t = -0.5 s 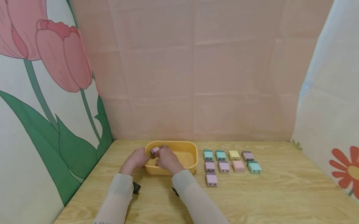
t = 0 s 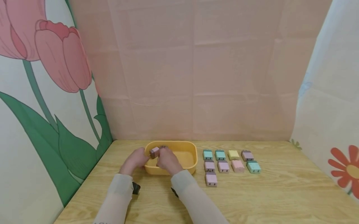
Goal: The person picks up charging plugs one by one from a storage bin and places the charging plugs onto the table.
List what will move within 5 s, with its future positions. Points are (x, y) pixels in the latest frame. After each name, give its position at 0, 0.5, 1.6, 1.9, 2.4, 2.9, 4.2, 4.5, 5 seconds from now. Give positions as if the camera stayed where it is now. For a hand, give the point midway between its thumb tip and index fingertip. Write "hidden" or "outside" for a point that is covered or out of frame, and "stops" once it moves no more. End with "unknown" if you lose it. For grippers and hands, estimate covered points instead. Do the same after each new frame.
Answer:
lilac charging plug: hidden hidden (169, 156) (172, 155) (185, 152) (209, 159) (227, 179) stops

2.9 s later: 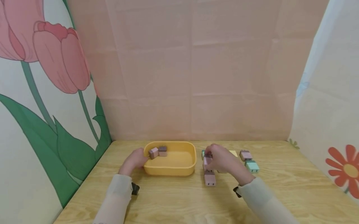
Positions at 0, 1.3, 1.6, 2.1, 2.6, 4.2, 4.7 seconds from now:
lilac charging plug: (208, 159) (227, 179) stops
right hand: (213, 161) (238, 177) (238, 177) (237, 178) (235, 179) (205, 151) (169, 153)

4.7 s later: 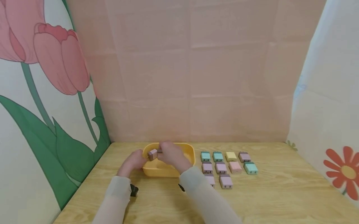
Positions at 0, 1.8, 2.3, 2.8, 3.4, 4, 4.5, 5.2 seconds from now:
lilac charging plug: (159, 151) hidden hidden (168, 159) (184, 155) (210, 160) (228, 167) (240, 176)

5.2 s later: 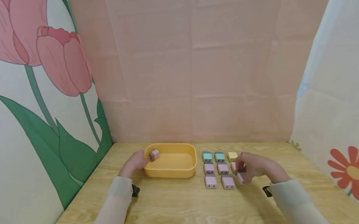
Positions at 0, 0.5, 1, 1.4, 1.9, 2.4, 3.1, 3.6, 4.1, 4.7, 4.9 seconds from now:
right hand: (253, 177) (254, 178) (252, 180) (253, 180) (252, 179) (249, 172) (238, 160) (213, 157) (173, 156) (163, 159) (164, 160)

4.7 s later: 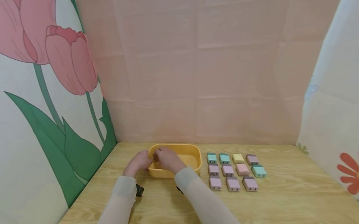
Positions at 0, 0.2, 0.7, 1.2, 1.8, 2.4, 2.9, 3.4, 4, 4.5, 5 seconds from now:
lilac charging plug: (156, 157) (157, 157) (159, 161) (167, 164) (168, 164) (169, 164) (172, 162) (177, 159) (189, 156) (211, 160) (234, 165)
right hand: (166, 159) (167, 160) (169, 159) (177, 163) (176, 164) (177, 164) (180, 161) (184, 160) (195, 157) (217, 162) (239, 166)

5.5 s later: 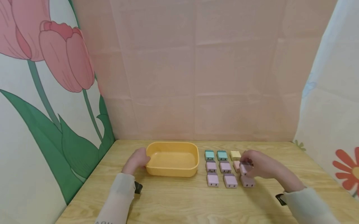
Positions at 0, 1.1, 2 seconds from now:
lilac charging plug: (246, 168) (264, 177) (263, 182)
right hand: (252, 170) (274, 177) (272, 180)

